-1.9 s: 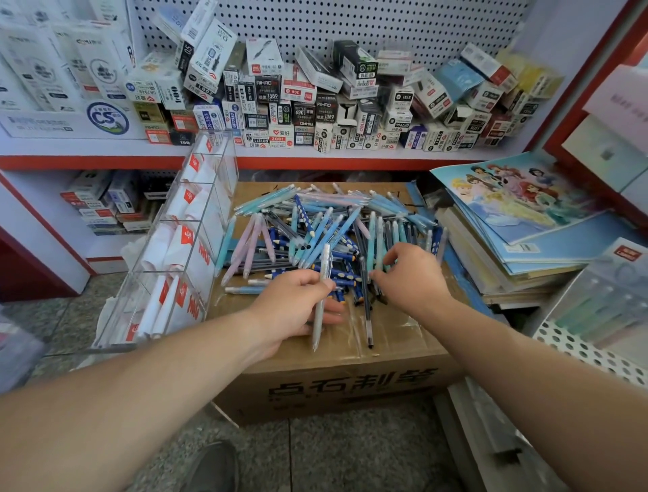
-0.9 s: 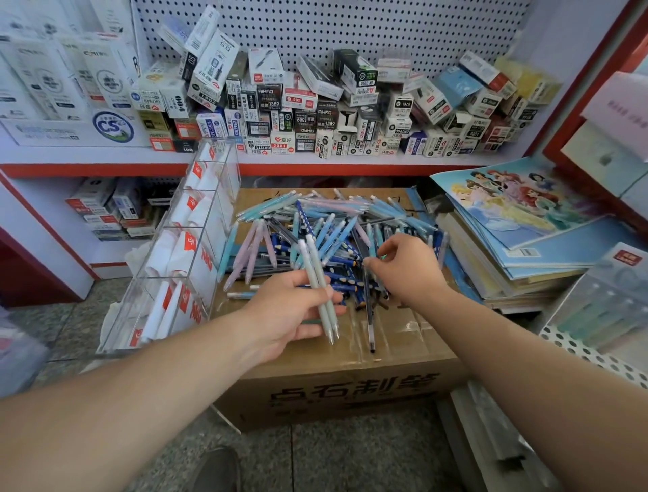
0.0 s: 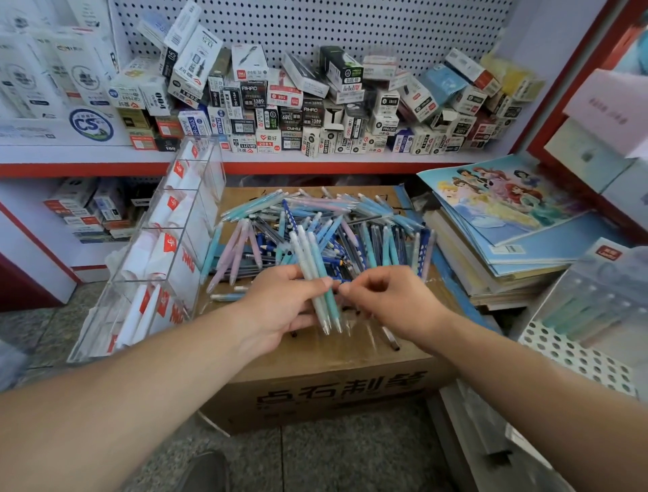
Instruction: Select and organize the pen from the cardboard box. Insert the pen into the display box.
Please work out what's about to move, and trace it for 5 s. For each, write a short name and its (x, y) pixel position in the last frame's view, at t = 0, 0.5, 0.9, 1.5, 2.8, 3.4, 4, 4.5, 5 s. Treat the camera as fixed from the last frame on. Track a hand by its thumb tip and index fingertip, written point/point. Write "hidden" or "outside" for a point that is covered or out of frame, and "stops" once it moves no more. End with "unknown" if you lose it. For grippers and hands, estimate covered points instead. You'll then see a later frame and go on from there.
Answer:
bunch of white and teal pens: (317, 280) (323, 288) (322, 281) (320, 287) (321, 289) (432, 306) (558, 340) (545, 339) (551, 348)
teal pen with white top: hidden hidden hidden hidden (412, 269) (537, 268) outside outside (640, 335)
left hand: (332, 285)/(333, 276) (340, 294)/(335, 281) (331, 289)/(335, 278) (335, 296)/(331, 284) (337, 302)/(334, 286) (454, 321)/(449, 303) (583, 366)/(572, 338) (569, 362)/(561, 336) (575, 369)/(565, 345)
right hand: (343, 289)/(344, 296) (377, 267)/(393, 269) (342, 288)/(345, 280) (354, 284)/(356, 287) (404, 269)/(403, 267) (514, 319)/(509, 299) outside outside (636, 342)/(628, 343)

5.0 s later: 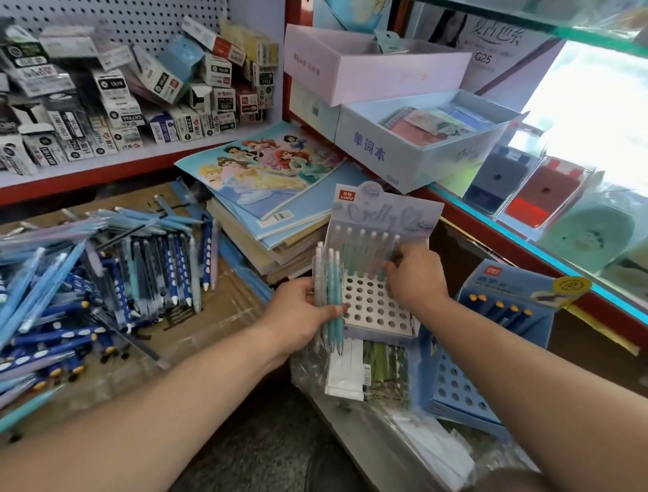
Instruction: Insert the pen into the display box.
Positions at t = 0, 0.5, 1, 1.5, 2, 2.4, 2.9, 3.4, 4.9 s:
bunch of white and teal pens: (329, 297) (343, 298) (344, 301) (328, 300) (329, 299) (328, 297) (324, 289) (325, 294) (327, 296)
left hand: (347, 309)/(340, 289) (355, 317)/(352, 296) (353, 322)/(353, 300) (345, 317)/(343, 296) (344, 318)/(342, 297) (343, 316)/(341, 296) (344, 310)/(341, 291) (343, 313)/(340, 294) (346, 319)/(341, 299)
right hand: (393, 260)/(390, 263) (354, 265)/(354, 268) (352, 267)/(360, 264) (410, 231)/(414, 226) (406, 244)/(409, 242) (408, 247)/(420, 229) (360, 249)/(364, 262) (412, 233)/(412, 236) (411, 251)/(414, 241)

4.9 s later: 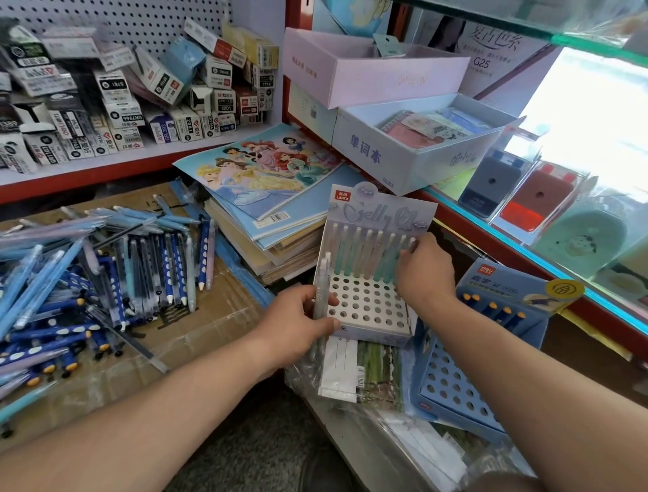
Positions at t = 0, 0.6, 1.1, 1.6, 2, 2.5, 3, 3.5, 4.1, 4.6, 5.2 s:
bunch of white and teal pens: (321, 297) (322, 298) (323, 300) (321, 298) (315, 298) (294, 286) (293, 285) (299, 282) (402, 246) (406, 254) (401, 259)
left hand: (340, 321)/(336, 300) (340, 322)/(337, 302) (341, 323)/(338, 303) (340, 320)/(337, 300) (337, 323)/(336, 299) (320, 312)/(306, 288) (314, 303)/(309, 290) (319, 302)/(308, 287) (338, 292)/(327, 263) (329, 310)/(323, 268) (326, 308)/(318, 269)
right hand: (406, 253)/(410, 243) (412, 241)/(408, 235) (415, 247)/(416, 233) (400, 245)/(418, 218) (321, 267)/(326, 262) (345, 226)/(354, 222) (333, 239)/(340, 237) (330, 244)/(342, 241) (406, 225)/(408, 227) (409, 239)/(413, 241) (406, 254)/(411, 248)

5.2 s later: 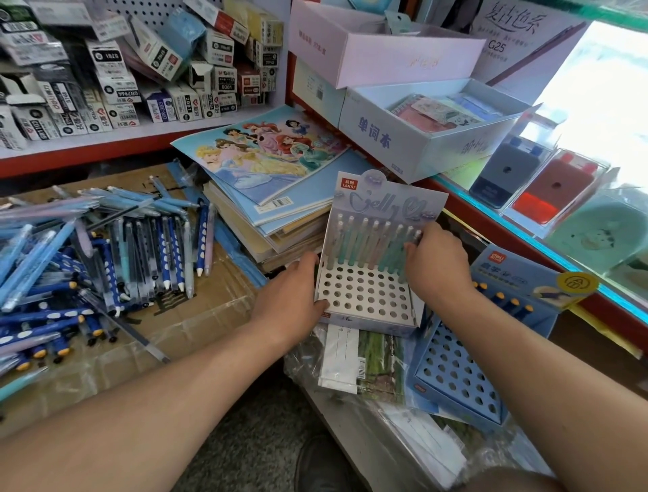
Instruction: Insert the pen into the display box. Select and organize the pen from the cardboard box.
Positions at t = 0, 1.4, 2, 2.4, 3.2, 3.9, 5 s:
bunch of white and teal pens: (408, 250) (417, 262) hidden hidden hidden hidden hidden
bunch of clear black pens: (132, 333) hidden hidden hidden outside outside outside
left hand: (328, 298)/(321, 257) (219, 257)/(200, 222) outside outside outside outside/(2, 322) (2, 337)/(16, 324)
right hand: (412, 244)/(418, 239) (261, 288)/(261, 251) (66, 357)/(69, 318) (89, 348)/(105, 312) (37, 356)/(45, 353) (126, 269)/(150, 268) (73, 301)/(86, 306)

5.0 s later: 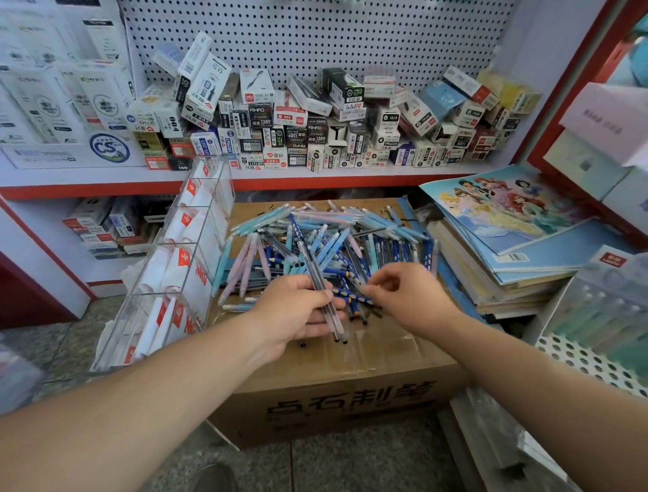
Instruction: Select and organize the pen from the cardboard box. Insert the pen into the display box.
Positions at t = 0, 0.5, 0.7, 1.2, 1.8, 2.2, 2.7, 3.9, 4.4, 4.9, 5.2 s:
bunch of clear black pens: (323, 294) (327, 296) (326, 297) (339, 292) (337, 295) (336, 298) (336, 291) (318, 291) (365, 289) outside outside
clear black pen: hidden hidden hidden hidden hidden hidden hidden (359, 273) (436, 275) outside hidden
left hand: (330, 296)/(335, 291) (334, 302)/(338, 296) (333, 300)/(339, 294) (353, 301)/(343, 286) (354, 306)/(351, 297) (354, 307)/(352, 298) (351, 296)/(352, 287) (337, 305)/(331, 294) (384, 309)/(380, 297) outside outside
right hand: (364, 287)/(368, 293) (381, 292)/(394, 292) (391, 290)/(393, 289) (351, 317)/(360, 309) (396, 286)/(400, 285) (376, 297)/(394, 291) (367, 301)/(368, 292) (360, 285)/(377, 288) (431, 296)/(432, 299) outside unknown

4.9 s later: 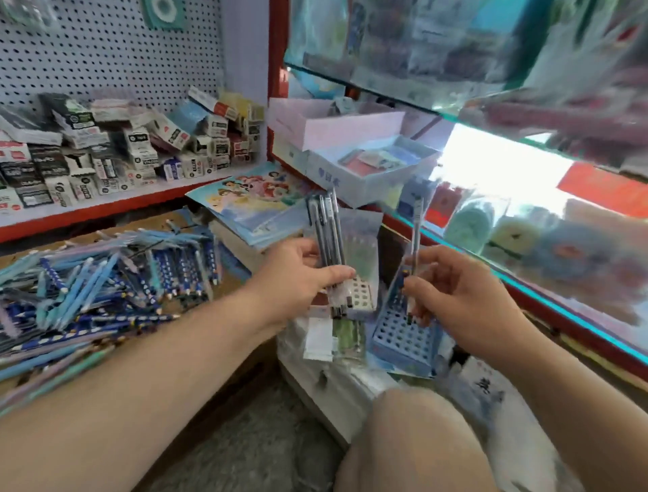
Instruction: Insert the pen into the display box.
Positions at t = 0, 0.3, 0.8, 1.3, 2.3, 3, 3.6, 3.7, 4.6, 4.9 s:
bunch of clear black pens: (330, 254) (488, 298) (526, 368) (515, 381) (517, 390) (520, 393) (524, 390) (517, 385) (521, 393) (522, 394)
clear black pen: (414, 261) (639, 367) outside (582, 388) (553, 383) stops
clear black pen: hidden hidden hidden hidden hidden hidden (582, 394) (596, 382) (567, 382) (565, 383)
left hand: (350, 273)/(347, 259) (508, 327)/(502, 313) (543, 396)/(538, 377) (532, 406)/(526, 390) (535, 416)/(529, 397) (539, 420)/(531, 399) (543, 412)/(542, 398) (534, 404)/(530, 391) (535, 415)/(533, 399) (536, 416)/(535, 401)
right hand: (405, 281)/(403, 274) (605, 375)/(610, 387) (638, 420)/(638, 422) (579, 379)/(581, 375) (548, 379)/(550, 383) (560, 361)/(557, 365) (605, 356)/(606, 356) (617, 361)/(625, 362) (574, 372)/(579, 366) (570, 370)/(575, 368)

